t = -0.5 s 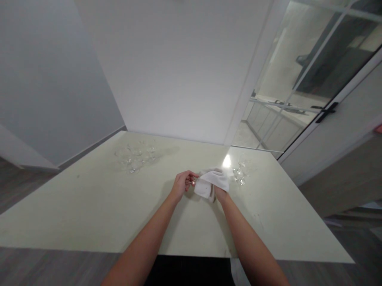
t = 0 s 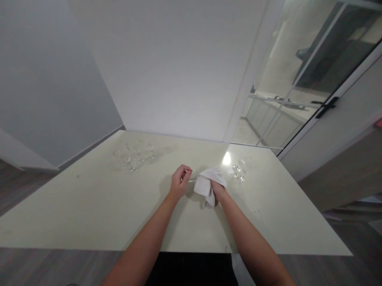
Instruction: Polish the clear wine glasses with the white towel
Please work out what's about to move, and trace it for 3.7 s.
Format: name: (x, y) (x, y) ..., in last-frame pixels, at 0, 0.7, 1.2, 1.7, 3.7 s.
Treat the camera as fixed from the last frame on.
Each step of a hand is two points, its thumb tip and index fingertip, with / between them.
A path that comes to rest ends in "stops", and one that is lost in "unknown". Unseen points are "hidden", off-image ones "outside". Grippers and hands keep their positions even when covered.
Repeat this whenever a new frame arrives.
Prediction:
white towel: (208, 184) (216, 178) (215, 179) hidden (203, 189)
clear wine glass: (196, 180) (202, 177) (203, 179) (205, 180) (198, 176)
left hand: (190, 171)/(192, 173) (203, 180)/(198, 178) (203, 180)/(202, 183) (205, 185)/(204, 185) (196, 171)/(198, 168)
right hand: (206, 175)/(204, 175) (211, 172)/(212, 173) (211, 172)/(212, 175) unknown

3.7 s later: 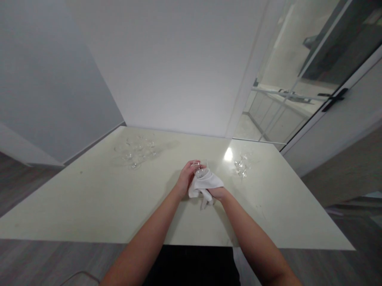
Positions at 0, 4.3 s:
clear wine glass: (199, 171) (192, 179)
left hand: (198, 166)/(199, 163) (208, 183)/(202, 178)
right hand: (197, 181)/(197, 174) (200, 182)/(201, 183)

